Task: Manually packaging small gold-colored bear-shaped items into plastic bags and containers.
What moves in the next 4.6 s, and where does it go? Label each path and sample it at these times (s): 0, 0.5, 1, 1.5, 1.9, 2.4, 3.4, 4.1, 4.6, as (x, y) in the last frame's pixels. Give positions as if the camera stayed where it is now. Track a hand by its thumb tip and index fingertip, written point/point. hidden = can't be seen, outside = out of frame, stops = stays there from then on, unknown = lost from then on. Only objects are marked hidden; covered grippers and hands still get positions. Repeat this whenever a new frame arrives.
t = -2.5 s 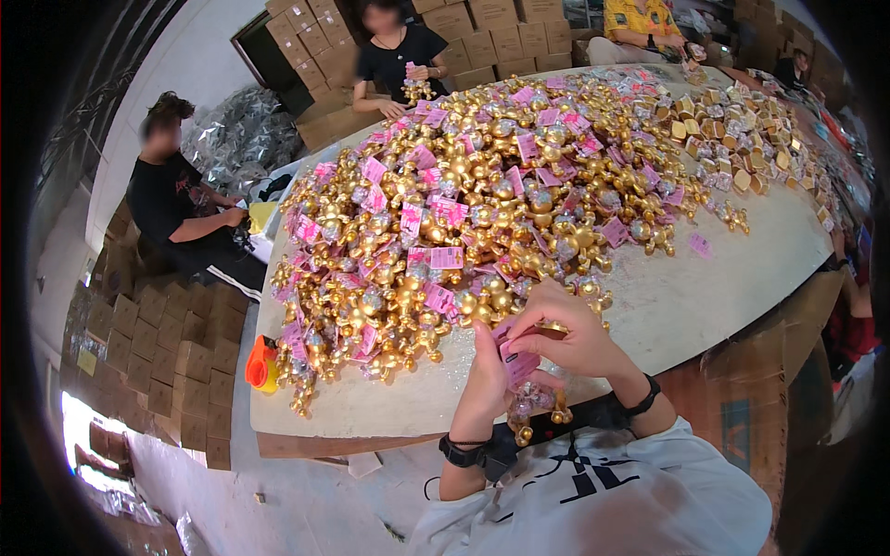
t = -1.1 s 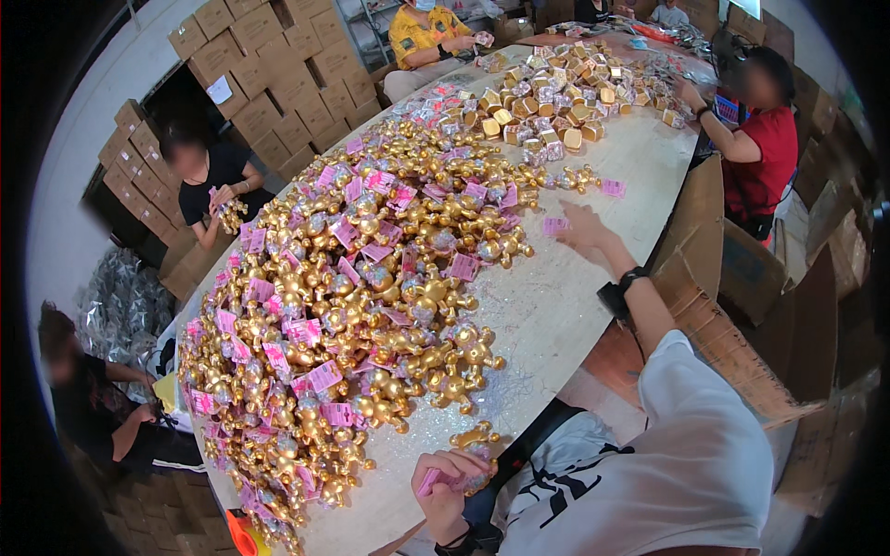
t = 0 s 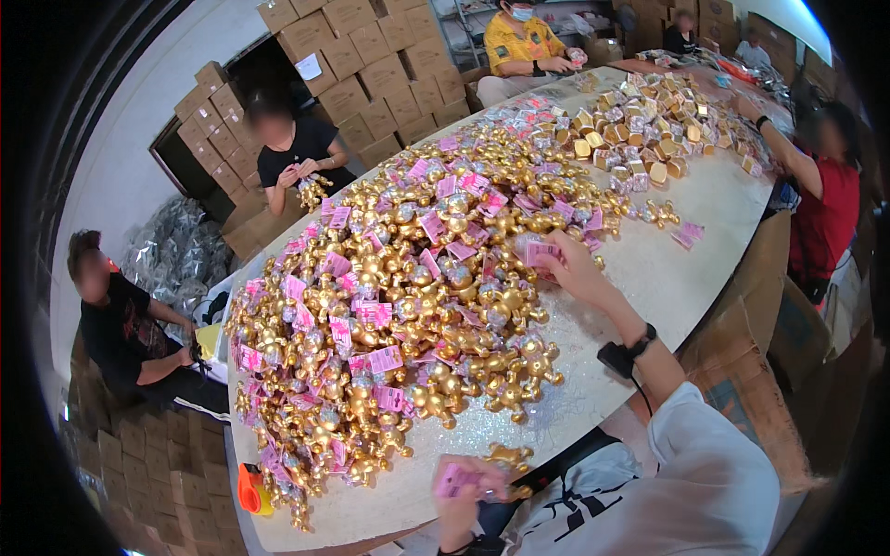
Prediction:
bunch of gold bears with pink tags: (487, 475) (485, 499) (450, 501) (466, 495) (486, 494) (470, 479) (499, 488) (525, 493) (501, 496)
gold bear with pink tag: (537, 256) (466, 498) (427, 516) hidden hidden hidden hidden hidden hidden
gold bear figure: hidden hidden hidden hidden (503, 277) (492, 308) (510, 314) stops
gold bear with pink tag: hidden hidden hidden hidden hidden hidden (454, 275) (477, 259) (458, 269)
left hand: (475, 477)/(469, 469) (421, 485)/(454, 472) (388, 490)/(439, 451) (472, 470)/(468, 447) (423, 466)/(456, 483) (428, 460)/(441, 459) (467, 464)/(466, 471) (530, 483)/(523, 461) (486, 472)/(475, 468)
right hand: (536, 261)/(540, 257) (492, 481)/(463, 480) (463, 493)/(452, 482) (462, 351)/(453, 323) (479, 296)/(491, 273) (479, 334)/(472, 325) (504, 291)/(498, 288) (486, 265)/(475, 243) (468, 262)/(460, 249)

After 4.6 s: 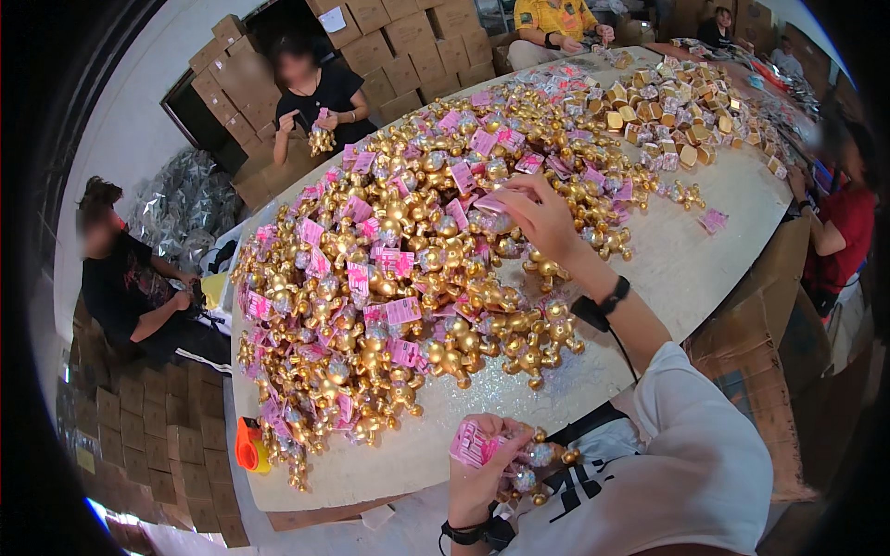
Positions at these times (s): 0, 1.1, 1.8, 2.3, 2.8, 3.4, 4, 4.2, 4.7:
bunch of gold bears with pink tags: (521, 461) (537, 449) (531, 449) (524, 455) (536, 464) (497, 436) (507, 450) (520, 453) (518, 447)
left hand: (508, 435)/(497, 430) (563, 532)/(577, 439) (573, 476)/(569, 431) (519, 458)/(556, 432) (504, 427)/(559, 411) (550, 444)/(513, 417) (463, 414)/(530, 410) (477, 424)/(542, 417) (510, 505)/(551, 439)
right hand: (507, 211)/(500, 195) (574, 478)/(562, 487) (578, 460)/(568, 466) (563, 464)/(536, 452) (557, 442)/(523, 441) (548, 445)/(534, 430) (541, 478)/(528, 470) (530, 489)/(512, 477) (552, 478)/(535, 474)

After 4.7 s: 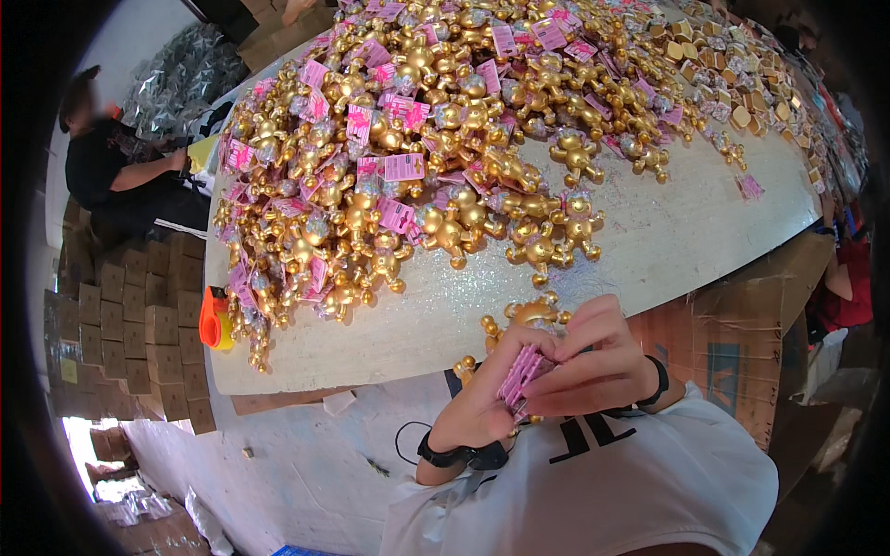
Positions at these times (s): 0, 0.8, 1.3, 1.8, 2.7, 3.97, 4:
bunch of gold bears with pink tags: (520, 356) (519, 362) (517, 356) (492, 381) (502, 418) stops
left hand: (504, 435)/(556, 354) (559, 396)/(555, 352) (555, 382)/(550, 345) (511, 423)/(519, 382) (487, 401)/(497, 402) (453, 378)/(478, 383) (452, 377)/(477, 377)
right hand: (551, 405)/(536, 397) (558, 398)/(543, 398) (550, 380)/(534, 358) (502, 428)/(482, 404) (527, 445)/(491, 405) (697, 77)/(689, 61) (699, 62)/(690, 45)

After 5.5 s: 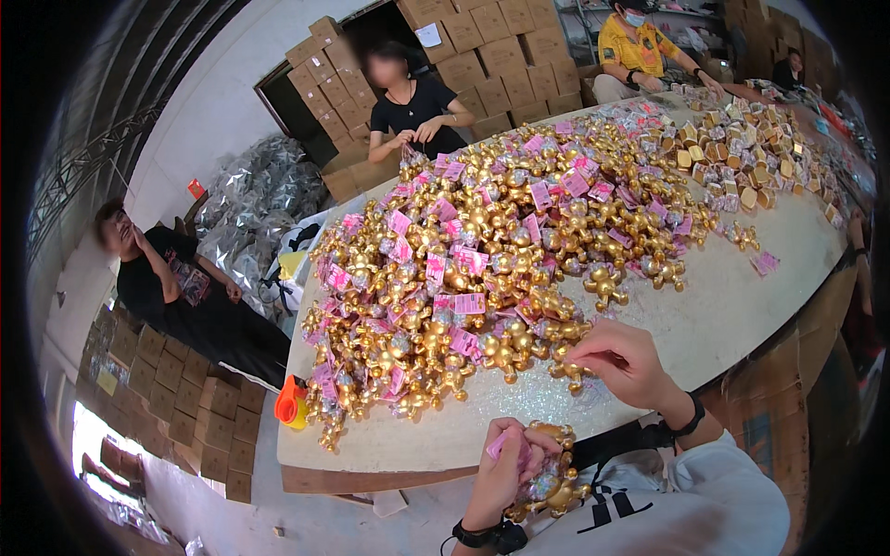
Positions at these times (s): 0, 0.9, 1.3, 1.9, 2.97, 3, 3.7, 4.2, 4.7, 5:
bunch of gold bears with pink tags: (542, 473) (550, 478) (548, 476) (544, 466) (537, 439) (537, 437) (528, 428) (533, 441) (546, 447) (553, 444)
thin white string: (565, 364) hidden hidden (553, 432) (548, 381) (545, 378) hidden hidden hidden (543, 410)
left hand: (513, 427)/(524, 430) (544, 439)/(554, 433) (561, 450)/(560, 449) (539, 435)/(543, 440) (468, 384)/(512, 384) (460, 380)/(511, 381) (465, 381)/(511, 379) (508, 410)/(519, 407) (528, 412)/(541, 424) (531, 419)/(529, 402)
right hand: (581, 361)/(573, 355) (561, 448)/(552, 437) (580, 456)/(575, 448) (564, 439)/(560, 431) (546, 389)/(549, 377) (544, 384)/(547, 372) (519, 400)/(524, 391) (542, 435)/(548, 426) (550, 429)/(553, 418) (554, 424)/(558, 414)

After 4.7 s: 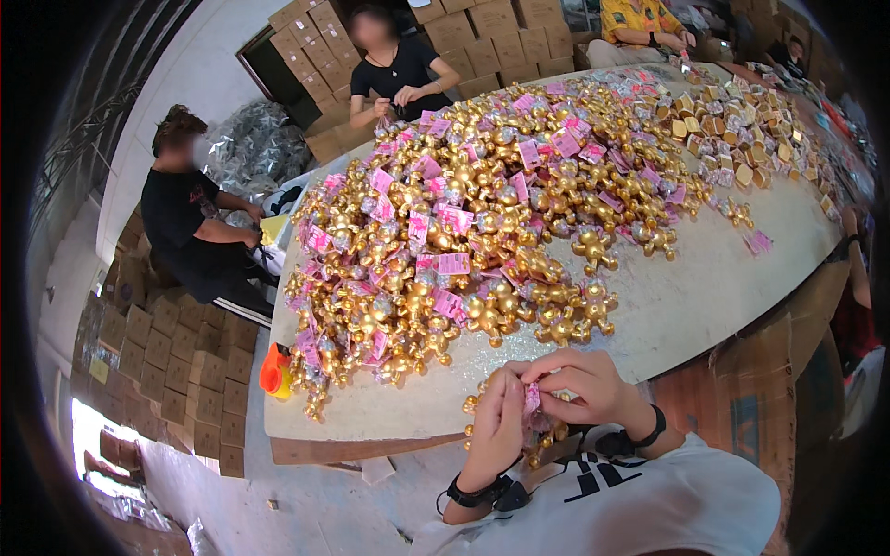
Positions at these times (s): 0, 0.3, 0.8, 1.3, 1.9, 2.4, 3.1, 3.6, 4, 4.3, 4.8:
bunch of gold bears with pink tags: (534, 417) (541, 415) (531, 399) (461, 348) (448, 345) (450, 313) (473, 325) (426, 299) (444, 291) (463, 296) (529, 444)
thin white string: hidden (531, 378) (529, 351) (517, 323) (485, 291) (348, 179) (417, 208) (395, 220) (362, 181) (348, 213) (553, 326)
left hand: (515, 379)/(529, 393) (519, 388)/(516, 370) (508, 360)/(507, 365) (429, 304)/(437, 313) (350, 251)/(353, 245) (321, 103)/(320, 102) (437, 233)/(434, 197) (384, 183)/(378, 157) (395, 195)/(414, 199) (385, 273)/(398, 269) (401, 256)/(387, 292)
right hand: (538, 398)/(541, 387) (542, 393)/(547, 384) (529, 369)/(529, 358) (605, 332)/(600, 332) (560, 300)/(562, 299) (354, 194)/(341, 193) (417, 159)/(412, 183) (472, 239)/(468, 261) (439, 221)/(448, 216) (455, 207)/(461, 229) (529, 277)/(505, 307)

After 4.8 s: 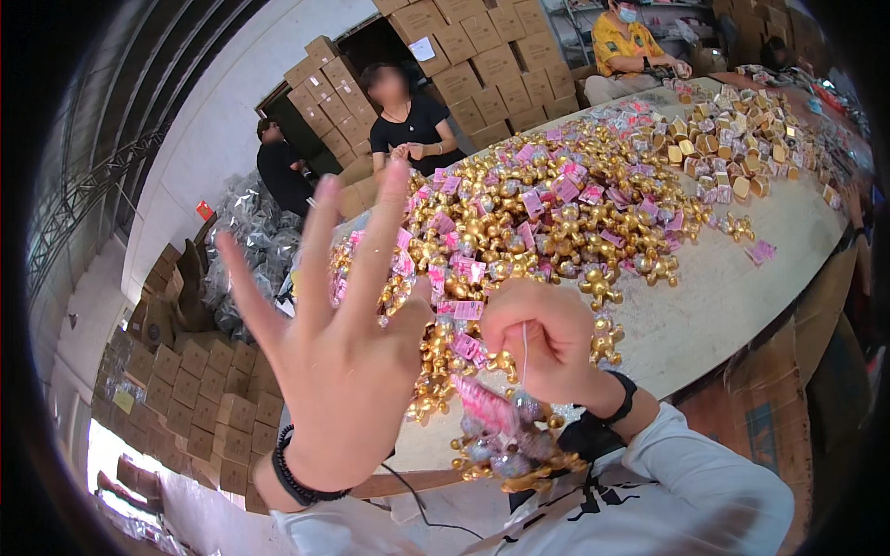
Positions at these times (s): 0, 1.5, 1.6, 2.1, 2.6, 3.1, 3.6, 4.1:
bunch of gold bears with pink tags: (509, 442) (436, 322) (435, 323) (501, 359) (477, 402) (507, 429) (553, 479) (609, 447)
thin white string: (524, 350) (411, 281) (411, 276) (444, 273) (537, 323) (445, 355) (475, 436) (530, 445)
left hand: (409, 303)/(400, 329) (413, 243)/(403, 224) (419, 238)/(404, 217) (428, 323)/(430, 311) (422, 303)/(404, 292) (470, 334)/(458, 336) (456, 412)/(442, 423) (483, 474)/(482, 461)
right hand: (505, 315)/(485, 337) (464, 329)/(460, 356) (465, 307)/(461, 334) (448, 260)/(441, 262) (511, 282)/(483, 293) (493, 326)/(471, 344) (527, 447)/(526, 464) (590, 417)/(594, 428)

